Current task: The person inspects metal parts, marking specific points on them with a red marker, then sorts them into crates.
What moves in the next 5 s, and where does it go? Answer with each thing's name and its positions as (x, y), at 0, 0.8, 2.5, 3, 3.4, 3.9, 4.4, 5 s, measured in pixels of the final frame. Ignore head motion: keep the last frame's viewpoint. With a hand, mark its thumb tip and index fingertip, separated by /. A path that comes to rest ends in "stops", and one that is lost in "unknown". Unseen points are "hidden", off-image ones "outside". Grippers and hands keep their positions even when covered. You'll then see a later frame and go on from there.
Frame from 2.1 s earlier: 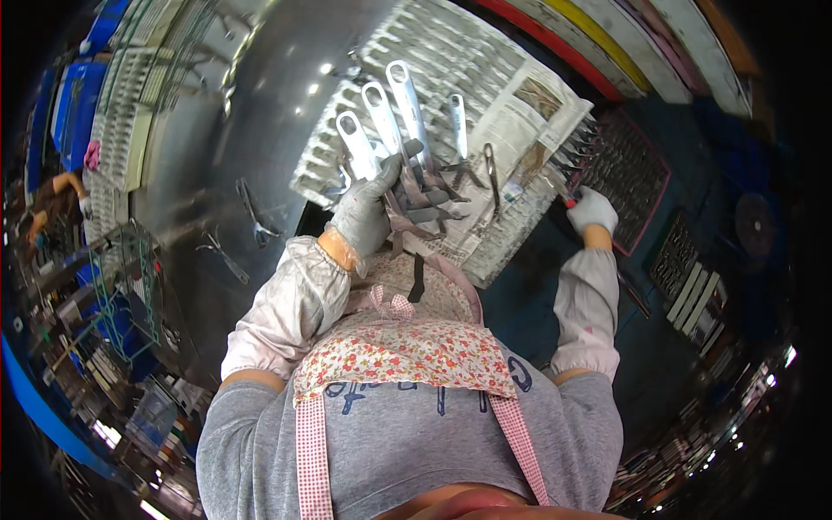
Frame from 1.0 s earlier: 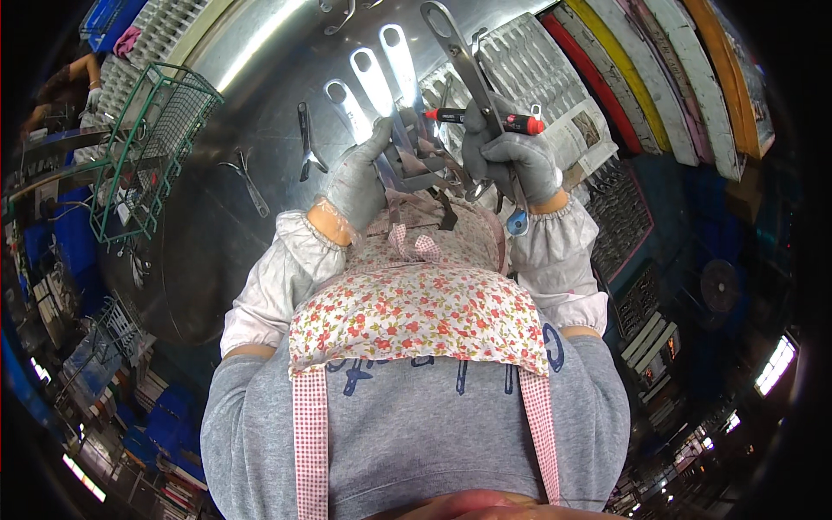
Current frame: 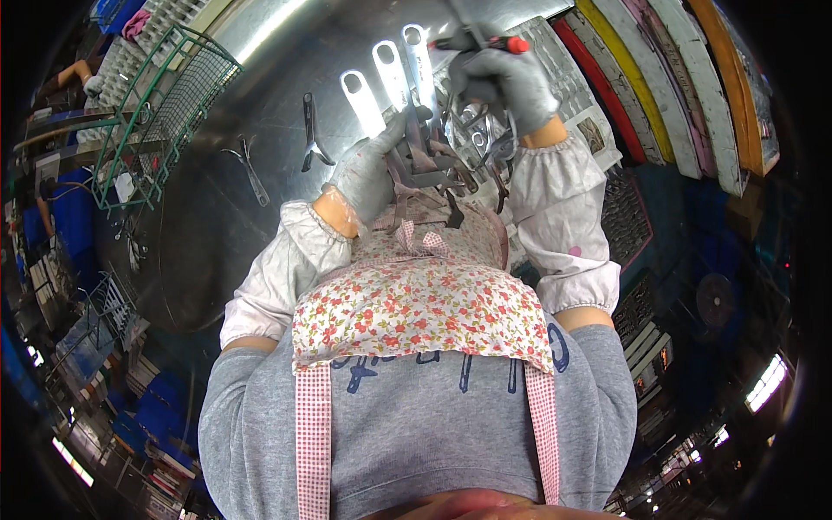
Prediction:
red marker pen: (481, 44) (531, 121) (459, 123) (460, 121) (444, 134) (365, 101) (342, 118) (437, 35)
bunch of forked metal parts: (400, 110) (400, 110) (335, 183) (344, 181) (351, 188) (392, 223) (420, 233) (379, 247)
forked metal part: (468, 58) (519, 106) (430, 143) (431, 128) (407, 143) (457, 206) (483, 231) (419, 251)
left hand: (397, 113)/(428, 117) (341, 73)/(424, 82) (342, 197)/(349, 155) (363, 196)/(369, 158) (356, 189)/(379, 163) (374, 223)/(403, 208) (396, 237)/(427, 227) (372, 260)/(379, 231)
right hand: (477, 60)/(459, 43) (523, 123)/(534, 113) (414, 160)/(419, 126) (434, 131)/(426, 117) (420, 157)/(411, 133) (360, 113)/(331, 85) (323, 138)/(318, 127) (438, 29)/(415, 9)

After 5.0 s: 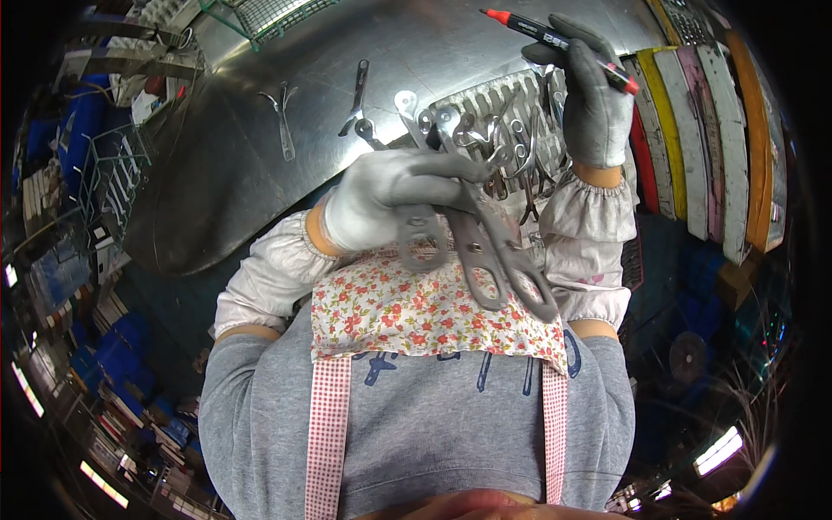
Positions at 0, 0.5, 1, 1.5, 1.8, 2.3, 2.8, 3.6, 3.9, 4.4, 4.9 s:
red marker pen: (562, 47) (467, 80) (559, 98) (530, 107) (632, 96) (532, 125) (551, 218) (559, 215) (606, 216) (595, 252) (605, 241)
bunch of forked metal parts: (455, 214) (433, 234) (452, 214) (458, 204) (391, 183) (394, 164) (483, 106) (532, 136) (575, 175) (576, 212) (590, 188)
forked metal part: (494, 227) (453, 263) (477, 230) (493, 222) (376, 187) (391, 153) hidden hidden hidden hidden hidden
left hand: (440, 226)/(463, 198) (436, 241)/(451, 214) (442, 222)/(464, 188) (445, 209)/(461, 179) (417, 160)/(432, 131) (428, 138)/(443, 115) (494, 111)/(494, 116) (545, 152)/(531, 145) (578, 197)/(574, 200) (587, 211)/(582, 225) (601, 199)/(590, 206)
right hand: (568, 43)/(548, 18) (469, 128)/(451, 91) (524, 91)/(527, 64) (495, 105)/(498, 86) (627, 89)/(622, 65) (514, 138)/(516, 117) (549, 206)/(557, 208) (554, 203)/(563, 203) (589, 214)/(598, 211) (592, 252)/(596, 244) (606, 243)/(606, 238)

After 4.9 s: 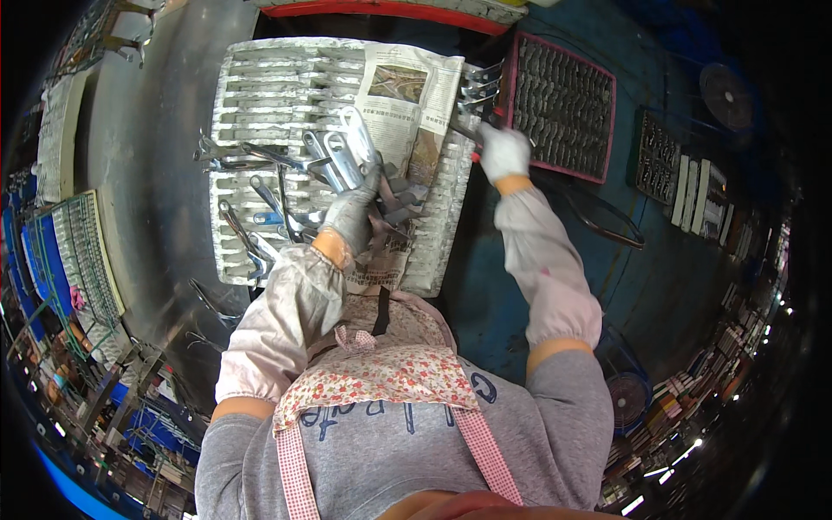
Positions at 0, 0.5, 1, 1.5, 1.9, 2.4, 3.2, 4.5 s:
red marker pen: (484, 140) (469, 105) (503, 154) (311, 281) (220, 291) (195, 353) (186, 391) (165, 405)
bunch of forked metal parts: (358, 169) (345, 163) (271, 210) (203, 312) (177, 363) (169, 396) (201, 425) (225, 435)
forked metal part: hidden hidden (481, 145) (271, 266) (215, 304) (207, 365) (191, 391) (165, 406)
left hand: (374, 166)/(392, 168) (347, 173)/(371, 170) (262, 224)/(297, 196) (198, 329)/(228, 296) (168, 376)/(185, 345) (181, 400)/(173, 379) (212, 432)/(194, 417) (230, 433)/(214, 431)
right hand: (485, 142)/(481, 135) (458, 125)/(457, 106) (472, 166)/(487, 153) (300, 306)/(286, 274) (215, 307)/(216, 292) (200, 362)/(189, 353) (196, 395)/(183, 386) (161, 409)/(174, 405)

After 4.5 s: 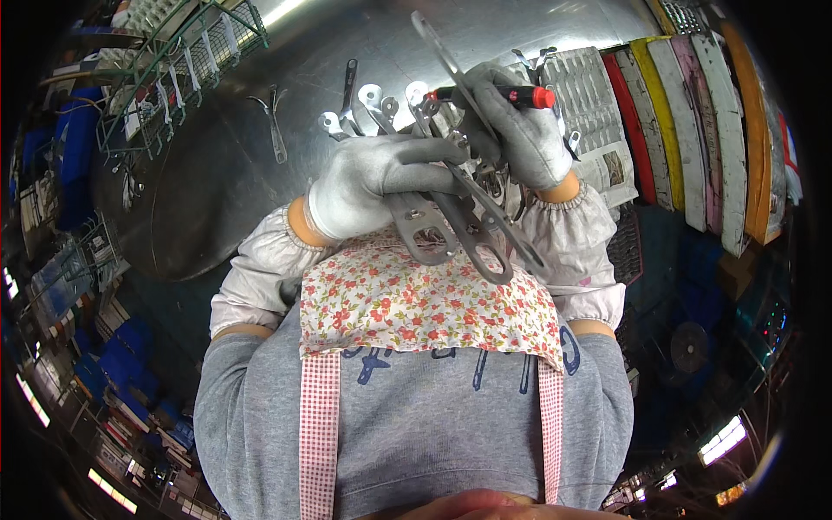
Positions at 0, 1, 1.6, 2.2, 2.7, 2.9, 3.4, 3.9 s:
red marker pen: (491, 95) (463, 108) (650, 245) (605, 233) (592, 148) (563, 124) (568, 138) (608, 207)
bunch of forked metal parts: (435, 201) (442, 229) (505, 135) (522, 123) (478, 90) (477, 94) (509, 113) (497, 107)
forked metal part: (462, 88) (433, 118) (629, 234) (565, 186) (473, 176) (472, 181) (495, 191) hidden
left hand: (425, 206)/(451, 183) (436, 224)/(457, 208) (512, 149)/(491, 145) (538, 131)/(533, 149) (500, 129)/(506, 131) (500, 129)/(502, 134) (524, 150)/(517, 156) (511, 119)/(504, 125)
right hand: (474, 85)/(461, 104) (440, 96)/(438, 121) (645, 217)/(627, 215) (574, 224)/(588, 217) (568, 137)/(578, 120) (536, 111)/(544, 94) (545, 125)/(553, 120) (604, 206)/(609, 196)

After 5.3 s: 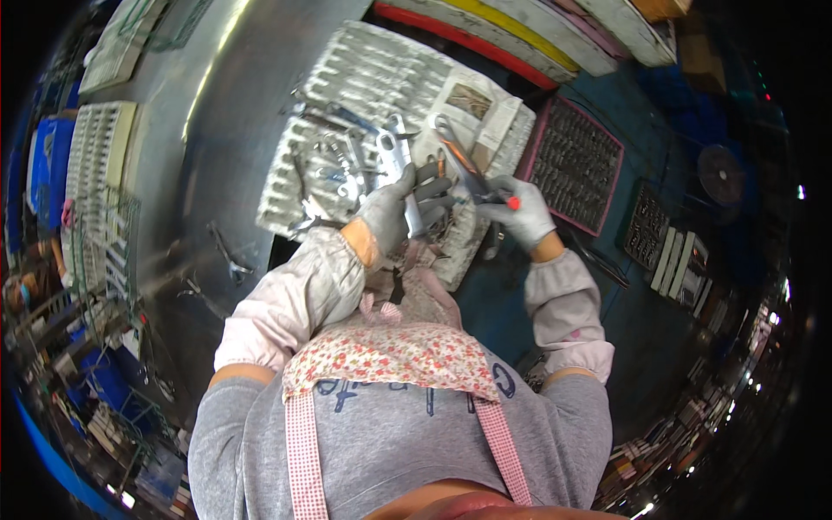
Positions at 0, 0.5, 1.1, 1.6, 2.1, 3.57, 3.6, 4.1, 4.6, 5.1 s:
red marker pen: (497, 199) (366, 202) (274, 245) (241, 296) (243, 322) (161, 244) (162, 243) (198, 273) (171, 240) (181, 287)
bunch of forked metal parts: (403, 182) (241, 229) (177, 268) (228, 335) (232, 341) (227, 361) (226, 362) (251, 362) (228, 354) (231, 387)
forked metal part: (468, 172) (336, 175) (260, 252) (248, 328) (246, 337) (241, 353) (240, 355) (267, 350) (234, 344) (247, 389)
left hand: (406, 165)/(431, 170) (222, 221)/(267, 200) (187, 269)/(197, 245) (239, 338)/(234, 317) (243, 346)/(234, 323) (243, 371)/(223, 344) (241, 373)/(222, 345) (267, 366)/(240, 349) (239, 361)/(221, 334) (252, 391)/(229, 374)
right hand: (480, 210)/(488, 190) (344, 222)/(353, 186) (261, 264)/(251, 243) (252, 326)/(223, 316) (242, 332)/(217, 327) (168, 273)/(160, 257) (168, 271)/(160, 255) (204, 296)/(194, 286) (168, 265)/(164, 248) (208, 312)/(183, 305)

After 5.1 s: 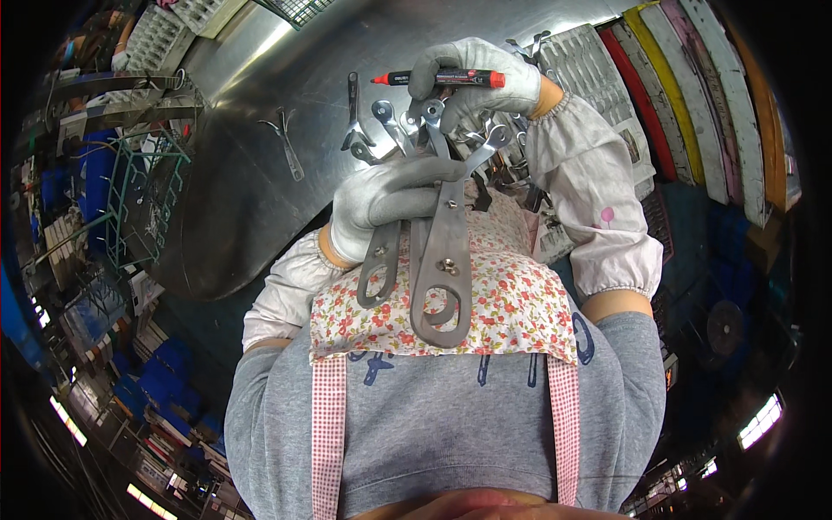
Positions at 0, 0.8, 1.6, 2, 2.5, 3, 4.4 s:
red marker pen: (439, 78) (485, 96) (518, 129) (578, 116) (601, 162) (573, 126) (312, 129)
bunch of forked metal parts: (416, 221) (435, 221) (440, 223) (420, 179) (390, 160) (244, 171) (259, 229)
forked metal part: (446, 234) (468, 221) (472, 224) hidden hidden hidden hidden
forked metal part: hidden hidden hidden hidden (584, 144) (558, 97) (294, 156)
left hand: (437, 241)/(449, 201) (435, 227)/(437, 189) (434, 222)/(450, 196) (434, 189)/(466, 175) (400, 172)/(417, 149) (247, 169)/(266, 172) (265, 218)/(277, 224)
right hand: (444, 125)/(415, 96) (446, 100)/(446, 81) (481, 136)/(470, 116) (551, 108)/(562, 98) (592, 155)/(602, 153) (560, 115)/(569, 109) (318, 142)/(312, 137)

